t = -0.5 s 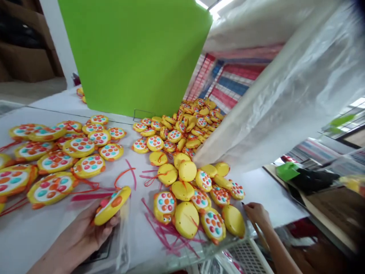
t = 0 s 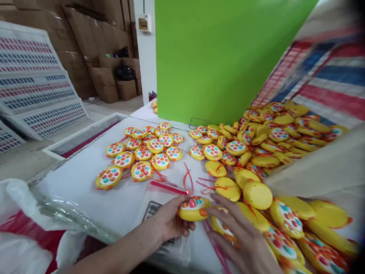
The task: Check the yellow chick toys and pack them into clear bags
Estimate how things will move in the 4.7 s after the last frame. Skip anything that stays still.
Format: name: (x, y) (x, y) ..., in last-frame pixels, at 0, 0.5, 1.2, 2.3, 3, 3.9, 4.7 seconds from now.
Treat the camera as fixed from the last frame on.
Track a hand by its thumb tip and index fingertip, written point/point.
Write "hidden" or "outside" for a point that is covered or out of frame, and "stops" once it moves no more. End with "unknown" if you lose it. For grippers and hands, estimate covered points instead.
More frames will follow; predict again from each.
yellow chick toy: (194, 208) (184, 221) (174, 211) (141, 136) stops
yellow chick toy: (258, 195) (258, 195) (258, 195) (254, 192) (249, 182) (187, 210) (172, 170)
right hand: (219, 228)/(212, 210) (188, 227)/(181, 217) (186, 213)/(187, 196) (243, 194)/(248, 185) (240, 180)/(256, 163) (196, 208)/(196, 192) (216, 218)/(215, 210)

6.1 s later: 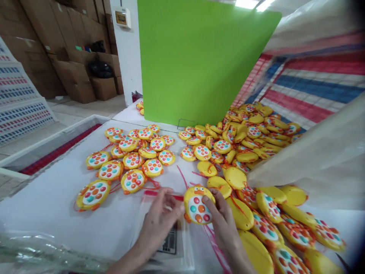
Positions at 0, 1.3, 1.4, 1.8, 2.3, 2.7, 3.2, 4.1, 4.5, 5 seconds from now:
yellow chick toy: (198, 205) (186, 214) (185, 212) (186, 220) (185, 226) (158, 137) hidden hidden hidden hidden
yellow chick toy: (236, 177) (236, 177) (236, 177) (236, 177) (236, 177) (236, 177) (237, 171) (204, 204) (202, 214) (191, 216)
left hand: (183, 203)/(178, 193) (191, 211)/(186, 199) (188, 207)/(185, 199) (181, 202)/(186, 224) (185, 207)/(184, 225) (158, 154)/(162, 154) (184, 191)/(183, 190) (203, 201)/(202, 199) (204, 214)/(198, 201) (187, 200)/(186, 200)
right hand: (203, 196)/(204, 191) (197, 207)/(193, 197) (199, 210)/(194, 197) (189, 229)/(187, 211) (186, 235)/(182, 219) (235, 189)/(235, 182) (231, 175)/(241, 161) (215, 200)/(209, 192) (209, 206)/(203, 198) (212, 208)/(204, 200)

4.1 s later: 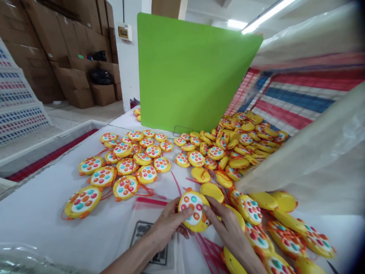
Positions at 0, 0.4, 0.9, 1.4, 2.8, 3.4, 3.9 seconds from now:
yellow chick toy: (194, 210) (191, 220) (180, 223) (177, 252) (233, 227) (223, 243) (201, 208)
left hand: (193, 207)/(194, 205) (193, 220)/(189, 208) (177, 205)/(177, 206) (180, 247)/(177, 225) (222, 232)/(211, 215) (225, 241)/(216, 225) (204, 219)/(199, 199)
right hand: (205, 206)/(200, 198) (199, 212)/(194, 203) (201, 214)/(194, 206) (203, 252)/(198, 232) (241, 235)/(236, 218) (230, 236)/(220, 222) (214, 211)/(207, 204)

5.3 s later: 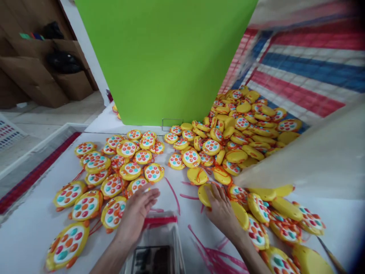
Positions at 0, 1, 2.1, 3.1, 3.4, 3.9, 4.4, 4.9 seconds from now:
yellow chick toy: (208, 196) (187, 206) (165, 202) (144, 143) stops
yellow chick toy: (238, 215) (238, 215) (238, 215) (222, 205) (199, 220) (195, 233) (185, 224) (180, 231)
right hand: (212, 204)/(206, 187) (202, 204)/(197, 196) (205, 224)/(202, 214) (231, 206)/(228, 204) (209, 218)/(204, 217) (197, 218)/(194, 218) (191, 222)/(187, 212) (188, 234)/(183, 210)

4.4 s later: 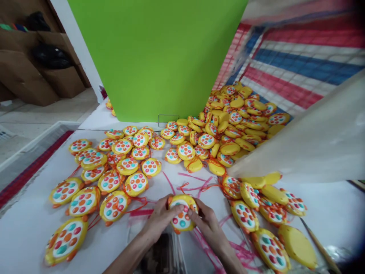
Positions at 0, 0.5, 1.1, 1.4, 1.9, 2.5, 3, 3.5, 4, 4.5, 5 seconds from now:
yellow chick toy: (182, 212) (178, 219) (139, 168) (131, 152) stops
yellow chick toy: (244, 216) (244, 216) (244, 216) (246, 215) (227, 209) (187, 215) (181, 219) (166, 210) (162, 213) (112, 154) (112, 154)
bunch of pink plastic strips: (197, 183) (197, 183) (197, 183) (197, 183) (197, 183) (197, 183) (197, 183) (197, 183) (197, 183) (197, 183) (186, 190)
left hand: (183, 205)/(183, 202) (183, 212)/(177, 208) (132, 167)/(134, 163) (137, 173)/(143, 169) (185, 204)/(189, 204) (189, 228)/(184, 196) (181, 214)/(180, 202) (163, 205)/(166, 194) (164, 229)/(160, 201) (134, 210)/(135, 198) (134, 242)/(137, 232)
right hand: (189, 210)/(184, 202) (186, 221)/(181, 200) (202, 216)/(199, 205) (242, 216)/(251, 207) (223, 218)/(229, 195) (201, 218)/(196, 202) (189, 221)/(185, 209) (177, 213)/(175, 198) (169, 214)/(167, 204) (172, 210)/(165, 203) (185, 195)/(183, 200)

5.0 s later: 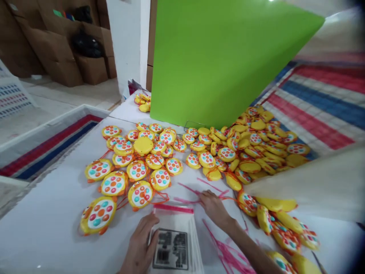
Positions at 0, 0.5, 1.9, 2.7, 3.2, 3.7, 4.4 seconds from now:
yellow chick toy: (174, 166) (174, 166) (174, 166) (174, 166) (174, 166) (172, 166) (188, 199)
bunch of pink plastic strips: (206, 194) (212, 202) (229, 249) (225, 242) (217, 221) stops
left hand: (159, 230)/(162, 221) (154, 232)/(158, 223) (153, 229)/(154, 220) (152, 228)/(155, 222) (182, 235)/(183, 220) (182, 230)/(183, 223) (178, 230)/(184, 221)
right hand: (204, 199)/(200, 204) (214, 214)/(209, 201) (241, 253)/(236, 241) (228, 228)/(222, 219) (202, 225)/(195, 213) (176, 175)/(168, 161) (195, 196)/(190, 185)

